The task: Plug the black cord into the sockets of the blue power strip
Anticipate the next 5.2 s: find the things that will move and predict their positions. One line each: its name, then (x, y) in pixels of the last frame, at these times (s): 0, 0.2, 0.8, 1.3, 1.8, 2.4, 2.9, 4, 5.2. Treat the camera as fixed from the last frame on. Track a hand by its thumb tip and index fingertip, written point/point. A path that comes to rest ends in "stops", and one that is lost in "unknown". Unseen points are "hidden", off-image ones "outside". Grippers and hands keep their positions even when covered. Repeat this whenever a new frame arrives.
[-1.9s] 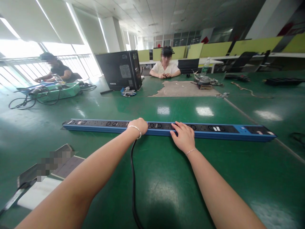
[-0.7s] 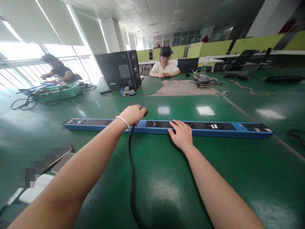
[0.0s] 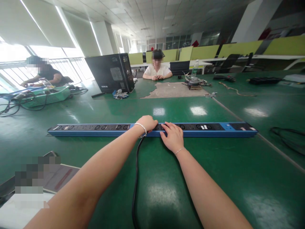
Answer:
black power cord with plug: (137, 170) (138, 171) (143, 173) (145, 172) (148, 168) (153, 166) (153, 169) (171, 146) (211, 175)
left hand: (156, 122)/(153, 128) (157, 122)/(154, 128) (161, 122)/(156, 127) (162, 124)/(158, 126) (150, 130)/(146, 122) (151, 134)/(145, 123) (151, 133)/(146, 123) stops
right hand: (162, 132)/(162, 125) (162, 132)/(161, 125) (162, 132)/(161, 125) (164, 132)/(162, 123) (160, 124)/(162, 120) (157, 126)/(158, 125) (156, 126)/(158, 125) (167, 96)/(167, 92) (194, 122)/(200, 123)

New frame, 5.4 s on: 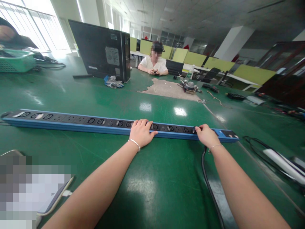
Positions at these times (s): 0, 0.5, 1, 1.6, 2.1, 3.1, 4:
black power cord with plug: (205, 175) (206, 176) (203, 180) (205, 182) (221, 178) (233, 180) (231, 185)
right hand: (196, 127)/(199, 129) (194, 128)/(197, 129) (194, 128)/(198, 129) (194, 129)/(197, 129) (212, 119)/(215, 121) (216, 129)/(218, 131) (214, 130)/(217, 132)

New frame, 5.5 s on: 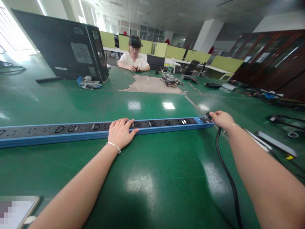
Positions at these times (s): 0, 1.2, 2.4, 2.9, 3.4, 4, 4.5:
black power cord with plug: (223, 164) (219, 167) (218, 163) (214, 163) (213, 163) (213, 163) (224, 157)
right hand: (209, 114)/(210, 118) (199, 119)/(200, 120) (197, 116)/(200, 119) (193, 118)/(197, 120) (193, 118)/(196, 121) (194, 119)/(196, 121) (206, 105)/(207, 108)

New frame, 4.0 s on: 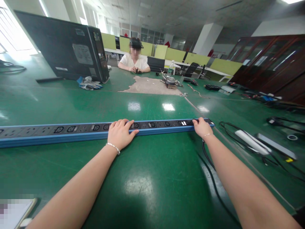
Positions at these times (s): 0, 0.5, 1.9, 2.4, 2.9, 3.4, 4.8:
black power cord with plug: (213, 165) (224, 159) (194, 165) (194, 164) (193, 162) (197, 164) hidden
right hand: (194, 120)/(196, 122) (206, 107)/(207, 110) (175, 121)/(176, 122) (175, 121)/(176, 122) (174, 121)/(177, 122) stops

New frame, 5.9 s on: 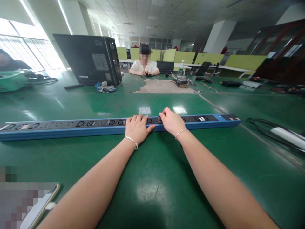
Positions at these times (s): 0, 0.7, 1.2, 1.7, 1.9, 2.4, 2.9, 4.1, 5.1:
black power cord with plug: (184, 153) (179, 147) (180, 157) (182, 159) (182, 163) (186, 165) (183, 168) (180, 168) (138, 165)
left hand: (154, 125)/(148, 117) (155, 125)/(149, 117) (154, 125)/(148, 117) (154, 125)/(148, 117) (152, 125)/(148, 117) (153, 125)/(148, 116) (161, 124)/(159, 113) (158, 118)/(159, 114) (136, 119)/(134, 113)
right hand: (161, 113)/(162, 115) (158, 113)/(160, 112) (156, 114)/(158, 114) (157, 118)/(157, 116) (157, 117)/(157, 115) (157, 118)/(157, 116) (160, 114)/(158, 117) (163, 114)/(160, 115) (150, 128)/(147, 119)

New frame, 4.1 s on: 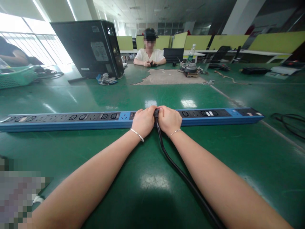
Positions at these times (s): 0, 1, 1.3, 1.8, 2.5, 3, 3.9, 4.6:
black power cord with plug: (177, 169) (131, 163) (129, 161) (122, 164) (125, 167) (124, 168) (128, 172) (65, 191)
left hand: (154, 112)/(157, 108) (130, 113)/(129, 107) (128, 113)/(126, 107) (127, 119)/(126, 111) (119, 112)/(126, 111) (128, 113)/(125, 110) (126, 107)/(120, 106) (87, 109)/(83, 111)
right hand: (161, 108)/(159, 109) (145, 123)/(143, 113) stops

